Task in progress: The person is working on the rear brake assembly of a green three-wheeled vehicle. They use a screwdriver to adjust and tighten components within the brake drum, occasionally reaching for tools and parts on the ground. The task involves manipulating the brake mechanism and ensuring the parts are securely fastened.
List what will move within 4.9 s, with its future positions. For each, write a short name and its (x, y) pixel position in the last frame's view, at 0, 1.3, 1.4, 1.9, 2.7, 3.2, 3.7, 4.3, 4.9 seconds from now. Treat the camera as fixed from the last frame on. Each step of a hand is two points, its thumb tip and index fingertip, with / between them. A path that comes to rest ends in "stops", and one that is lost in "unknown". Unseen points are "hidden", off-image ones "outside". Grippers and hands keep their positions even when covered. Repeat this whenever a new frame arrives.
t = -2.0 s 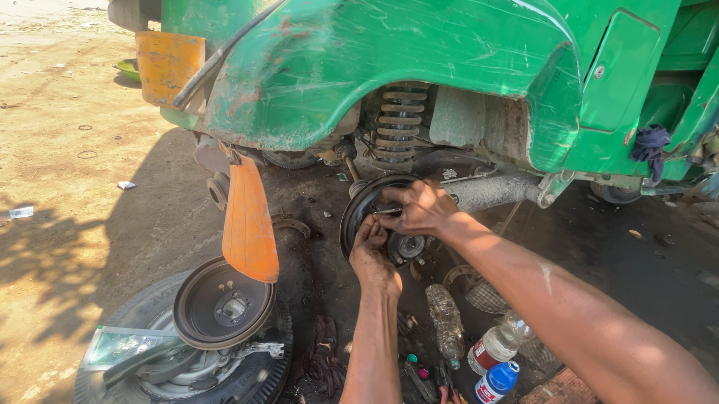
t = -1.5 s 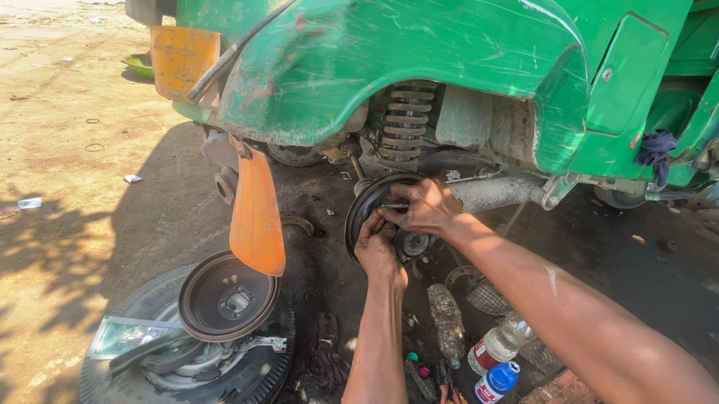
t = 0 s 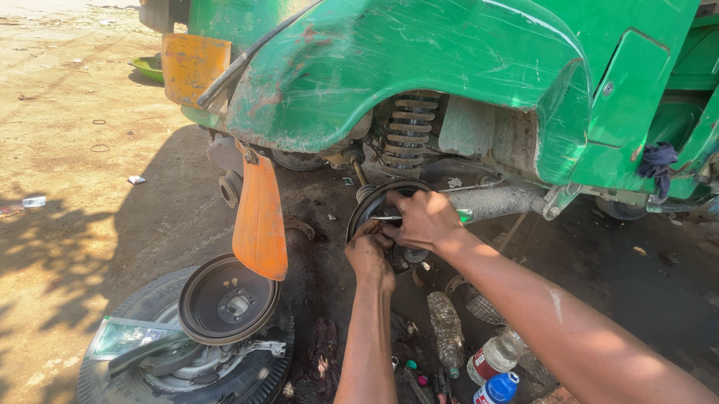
green-handled screwdriver: (421, 217) (418, 206) (426, 190) (424, 209) (421, 206) (416, 202) (418, 202) (413, 202) (412, 189)
left hand: (382, 237)/(382, 217) (388, 224)/(377, 215) (386, 224)/(376, 216) (386, 234)/(376, 219) (390, 237)/(376, 220) (394, 234)/(377, 217) (391, 229)/(380, 216) (386, 231)/(376, 218) (392, 230)/(380, 217)
right hand: (384, 229)/(390, 198) (380, 213)/(392, 192) (390, 201)/(408, 194) (380, 229)/(408, 193) (377, 222)/(399, 192) (378, 216)/(397, 189) (376, 215)/(403, 191) (373, 216)/(397, 194) (375, 207)/(409, 187)

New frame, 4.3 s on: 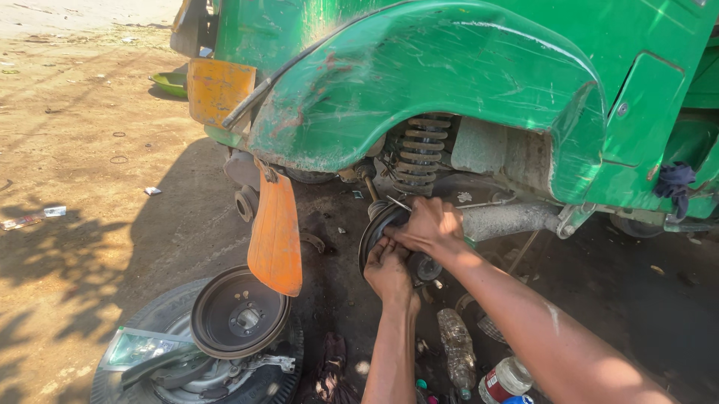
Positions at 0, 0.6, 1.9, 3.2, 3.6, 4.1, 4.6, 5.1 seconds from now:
green-handled screwdriver: (427, 219) (427, 206) (430, 228) (426, 208) (427, 208) (433, 210) (436, 212) (444, 226)
left hand: (399, 247)/(390, 234) (405, 246)/(393, 232) (403, 254)/(387, 238) (404, 242)/(391, 233) (414, 243)/(404, 229) (404, 242)/(394, 226) (411, 242)/(390, 232) (424, 245)/(396, 219)
right hand: (387, 232)/(411, 210) (390, 223)/(423, 204) (386, 238)/(409, 212) (390, 225)/(426, 207) (389, 224)/(423, 203) (390, 222)/(422, 221) (396, 219)/(424, 215) (412, 223)/(417, 212)

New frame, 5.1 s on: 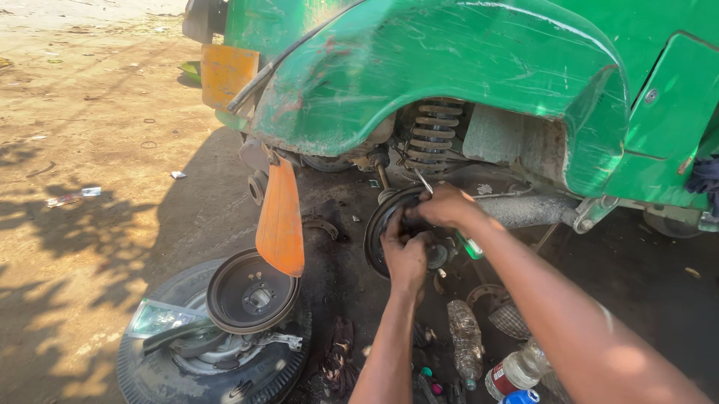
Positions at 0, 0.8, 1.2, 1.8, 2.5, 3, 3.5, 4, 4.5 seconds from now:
green-handled screwdriver: (449, 217) (433, 243) (413, 257) (370, 271) (346, 221) (352, 233) (360, 230) (361, 238) (360, 241)
left hand: (427, 235)/(401, 208) (405, 246)/(391, 221) (391, 242)/(390, 222) (371, 235)/(387, 227) (338, 204)/(349, 205) (347, 233)/(351, 232) (349, 233)/(349, 228) (354, 244)/(351, 242) (354, 245)/(352, 242)
right hand: (416, 213)/(424, 202) (418, 241)/(414, 222) (408, 254)/(411, 229) (382, 239)/(387, 228) (367, 220)/(368, 220) (388, 238)/(393, 209) (390, 214)/(405, 213) stops

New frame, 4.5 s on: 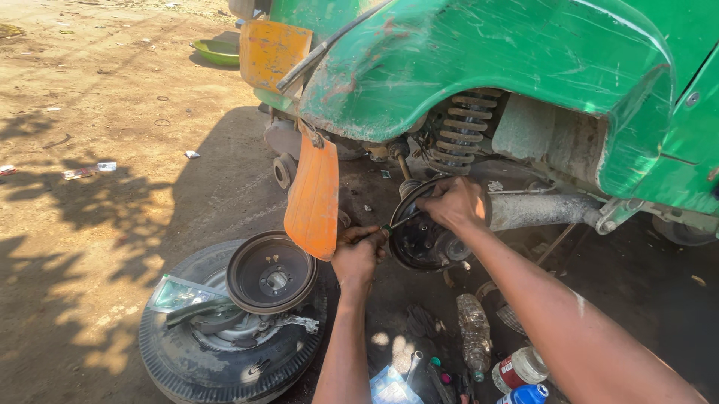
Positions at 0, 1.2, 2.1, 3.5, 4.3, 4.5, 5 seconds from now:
green-handled screwdriver: (389, 229) (387, 230) (388, 225) (384, 218) stops
left hand: (383, 233)/(380, 230) (376, 235)/(375, 232) (369, 229)/(372, 227) (363, 214)/(368, 215) (365, 208)/(372, 208) (361, 212)/(369, 212) (365, 215)/(371, 214)

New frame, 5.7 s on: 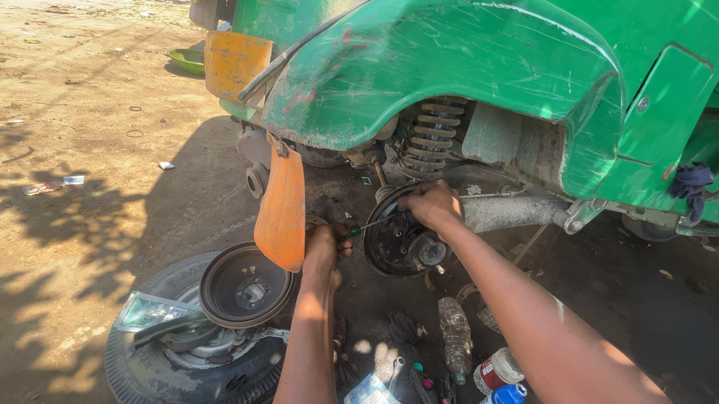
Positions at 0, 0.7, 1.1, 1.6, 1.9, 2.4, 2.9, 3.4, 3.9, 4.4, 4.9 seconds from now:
green-handled screwdriver: (361, 229) (364, 218) (368, 229) (399, 230) (394, 246) (345, 247) (354, 246) (348, 246) (349, 244) (350, 249) (338, 258)
left hand: (340, 230)/(346, 229) (344, 211)/(345, 213) (351, 235)/(356, 227) (402, 245)/(398, 223) (395, 234)/(404, 231) (413, 235)/(393, 219) (423, 242)/(400, 219) (421, 245)/(400, 221) (434, 256)/(397, 221) (431, 251)/(399, 219) (427, 247)/(396, 213)
right hand: (400, 206)/(409, 206) (402, 208)/(413, 207) (402, 208)/(413, 206) (415, 223)/(411, 192) (415, 248)/(391, 218) (339, 278)/(318, 254) (314, 276)/(334, 273) (303, 269)/(309, 261) (314, 263)/(330, 267) (313, 277)/(324, 274) (303, 286)/(321, 285)

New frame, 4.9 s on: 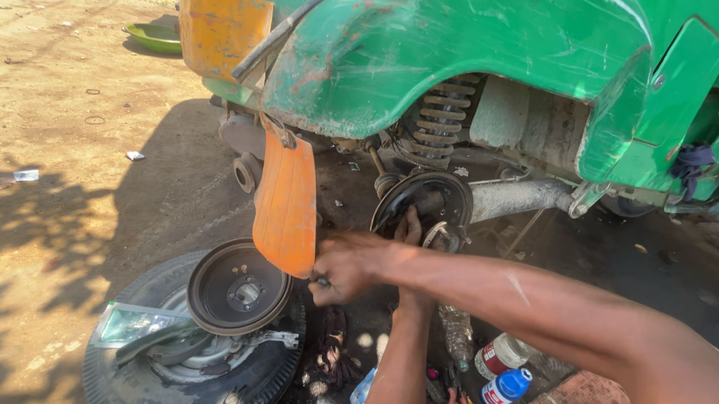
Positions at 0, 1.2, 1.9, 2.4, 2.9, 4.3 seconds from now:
green-handled screwdriver: (351, 256) (361, 250) (467, 169) (468, 174) (477, 177) (465, 178)
left hand: (443, 239)/(408, 204) (457, 244)/(413, 207) (415, 214)/(402, 207) stops
right hand: (316, 290)/(334, 286) (327, 291)/(352, 277) (466, 164)/(480, 150) (468, 171)/(482, 153) (474, 174)/(494, 155) (469, 174)/(484, 154)

